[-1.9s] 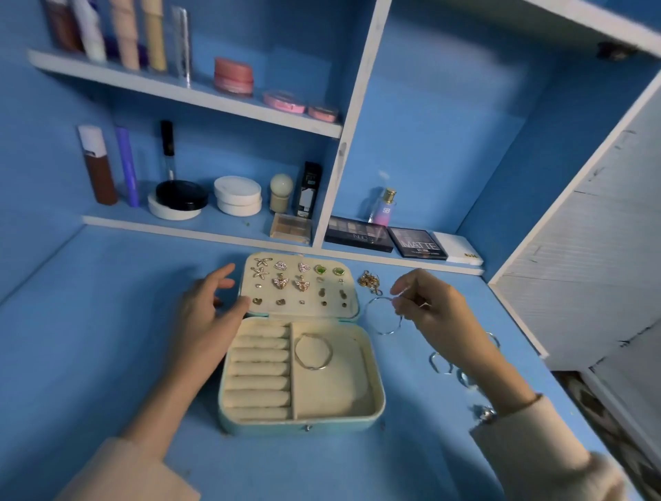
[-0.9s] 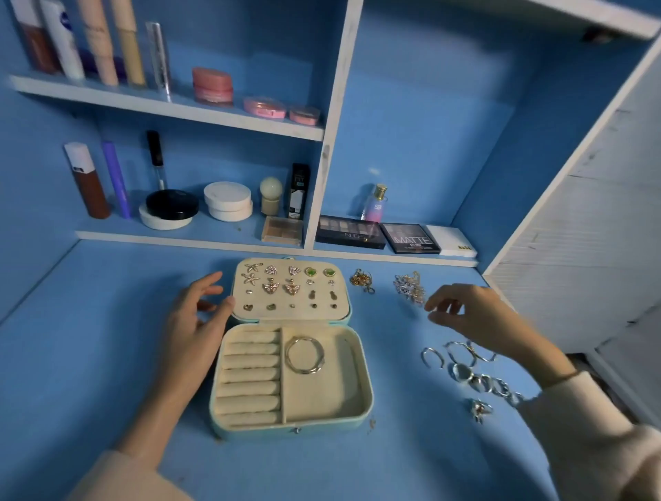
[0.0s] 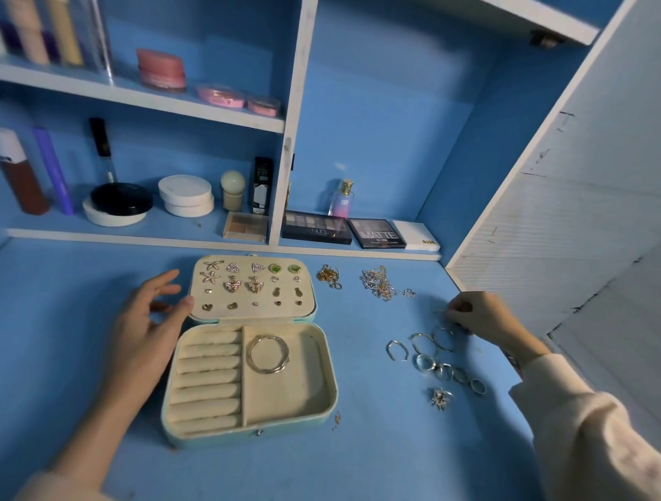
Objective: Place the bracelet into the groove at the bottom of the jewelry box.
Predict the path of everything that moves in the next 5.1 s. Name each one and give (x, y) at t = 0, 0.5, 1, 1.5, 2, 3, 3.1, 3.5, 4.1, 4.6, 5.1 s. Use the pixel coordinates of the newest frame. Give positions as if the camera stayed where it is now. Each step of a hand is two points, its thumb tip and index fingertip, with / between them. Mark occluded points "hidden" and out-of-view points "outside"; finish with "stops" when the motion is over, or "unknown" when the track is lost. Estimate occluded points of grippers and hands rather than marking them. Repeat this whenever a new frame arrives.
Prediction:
small silver open bracelet: (454, 320) (303, 361) (263, 393) stops
small silver open bracelet: (397, 350) (397, 350) (397, 350) (398, 350) (399, 350) (264, 391) stops
thin twisted bangle: (423, 345) (423, 345) (423, 345) (423, 345) (423, 345) (423, 345) (423, 345) (423, 345) (423, 345) (412, 328) (308, 348)
right hand: (449, 316)/(451, 321) (313, 347)/(314, 351) (274, 390)/(276, 391) (352, 325)/(353, 321) (397, 342)/(399, 341) (271, 372)/(266, 382) (270, 370)/(266, 377) (274, 355)/(272, 362) (422, 333)/(418, 327) (417, 309)/(416, 313) (309, 340)/(309, 341)

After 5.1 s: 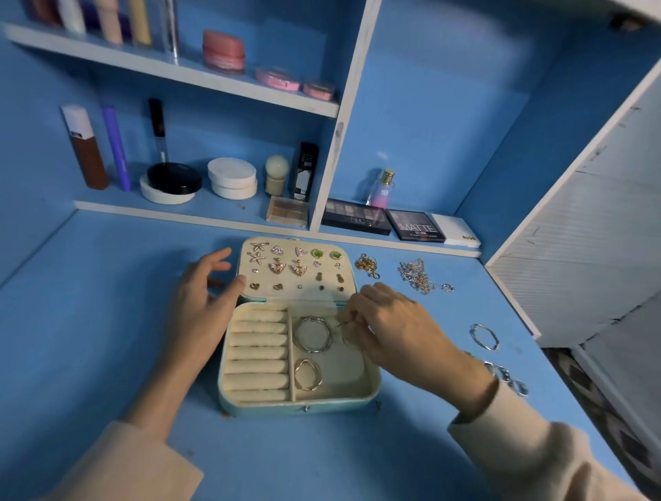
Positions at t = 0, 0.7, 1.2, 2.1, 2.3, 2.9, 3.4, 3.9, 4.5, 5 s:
thin twisted bangle: (352, 333) (336, 349) (339, 354) (350, 378) stops
thin silver bangle: (484, 337) (484, 337) (484, 337) (484, 337) (484, 337) (477, 333) (348, 367) (348, 370) (348, 375) (353, 378)
left hand: (241, 277)/(233, 249) (241, 277)/(233, 248) (242, 277)/(232, 248) (241, 276)/(233, 249) (241, 276)/(232, 249) (241, 277)/(233, 248) (280, 290)/(291, 298) (313, 323)/(291, 364) (301, 303)/(306, 306) (226, 268)/(250, 254)
right hand: (353, 325)/(352, 326) (310, 341)/(324, 318) (325, 365)/(333, 327) (386, 308)/(387, 302) (441, 316)/(444, 301) (462, 335)/(465, 319) (336, 375)/(318, 338) (336, 367)/(324, 348) (337, 345)/(325, 341) (351, 340)/(328, 347)

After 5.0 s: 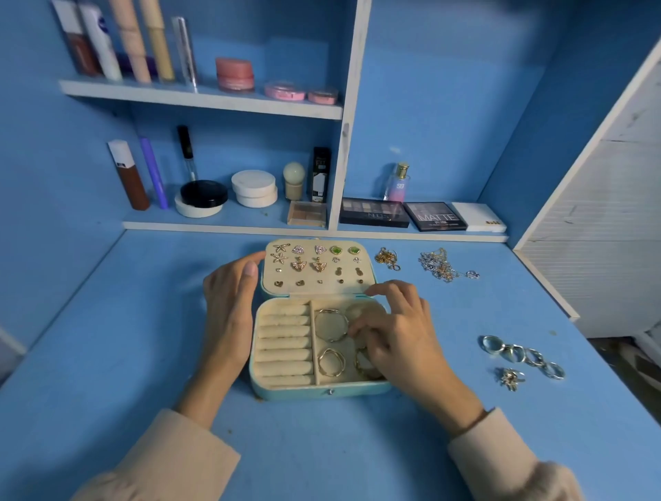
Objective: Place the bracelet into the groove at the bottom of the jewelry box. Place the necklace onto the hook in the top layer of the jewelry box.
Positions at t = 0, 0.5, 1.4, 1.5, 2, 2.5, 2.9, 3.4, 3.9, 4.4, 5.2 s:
left hand: (248, 266)/(270, 253) (252, 263)/(267, 252) (255, 263)/(267, 261) (257, 261)/(276, 262) (223, 246)/(269, 245) (207, 246)/(250, 254) (207, 247)/(251, 253) (258, 262)/(255, 259) (267, 259)/(269, 253) (270, 262)/(264, 237) (269, 262)/(263, 238)
right hand: (371, 328)/(350, 336) (386, 322)/(357, 316) (377, 280)/(371, 264) (378, 280)/(371, 265) (377, 274)/(369, 262) (381, 297)/(379, 289) (387, 310)/(381, 305) (370, 264)/(366, 273) (371, 270)/(372, 258) (412, 248)/(406, 241) (394, 255)/(390, 254)

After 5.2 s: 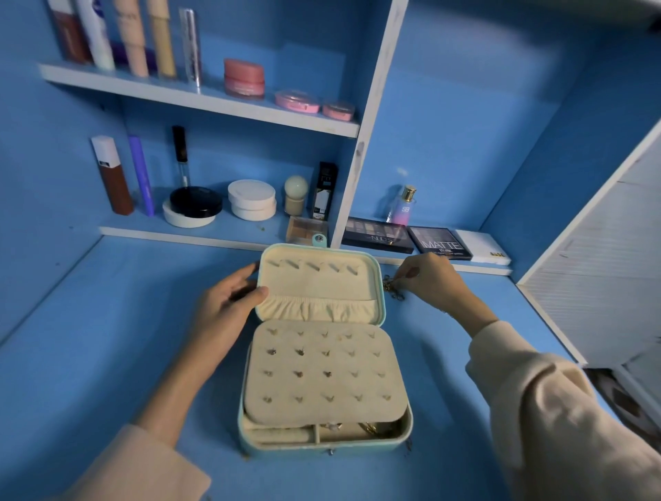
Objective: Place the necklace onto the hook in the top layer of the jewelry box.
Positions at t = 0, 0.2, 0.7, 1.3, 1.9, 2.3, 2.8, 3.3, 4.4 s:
gold chain necklace: (393, 285) (394, 280) (413, 269) (282, 262) (284, 277) (282, 279) stops
right hand: (398, 283)/(394, 282) (408, 268)/(402, 272) (417, 236)/(414, 227) (285, 235)/(273, 226) (299, 256)/(279, 247) (303, 302)/(304, 299) (293, 308)/(294, 307) (296, 306)/(293, 299) (395, 294)/(399, 299)

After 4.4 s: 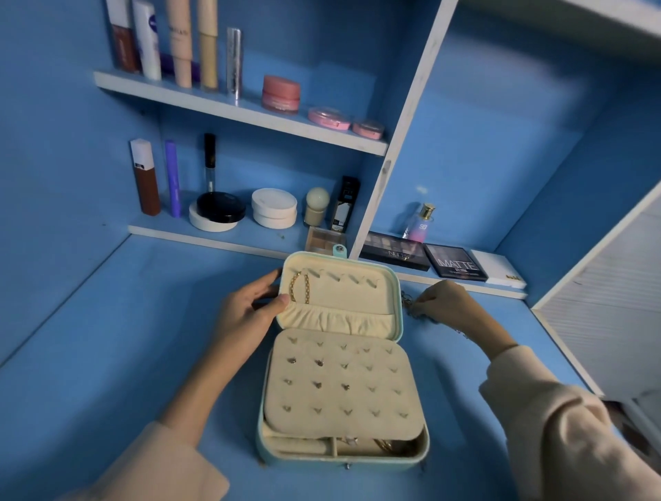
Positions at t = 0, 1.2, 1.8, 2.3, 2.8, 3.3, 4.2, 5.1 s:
beaded gold necklace: (410, 304) (423, 287) (387, 282) (327, 291) stops
right hand: (410, 311)/(414, 316) (435, 270)/(431, 275) (385, 240)/(380, 223) (331, 253)/(325, 240) (339, 268)/(327, 261) (319, 314)/(321, 316) (340, 290)/(334, 293) (333, 310)/(321, 289)

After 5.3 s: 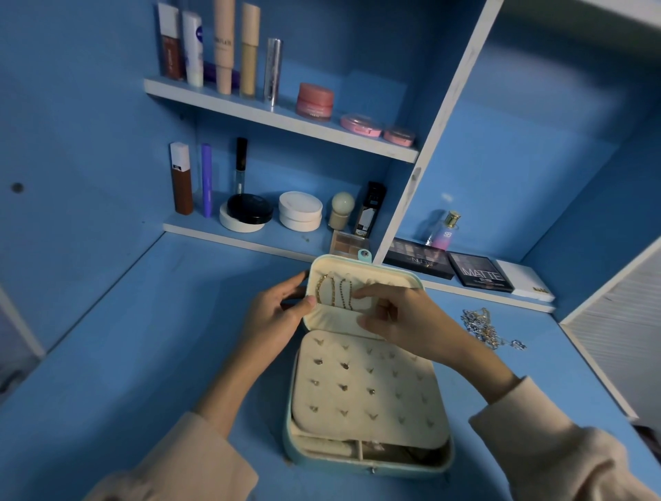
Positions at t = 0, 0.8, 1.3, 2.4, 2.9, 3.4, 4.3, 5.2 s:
fine thin chain necklace: (433, 308) (433, 308) (433, 308) (442, 299) (452, 295) (443, 285) (380, 297) (366, 297)
right hand: (358, 314)/(350, 296) (410, 280)/(408, 278) (451, 321)/(443, 315) (454, 285)/(449, 286) (459, 258)/(459, 256) (430, 247)/(424, 231) (388, 271)/(369, 262) (383, 324)/(378, 313)

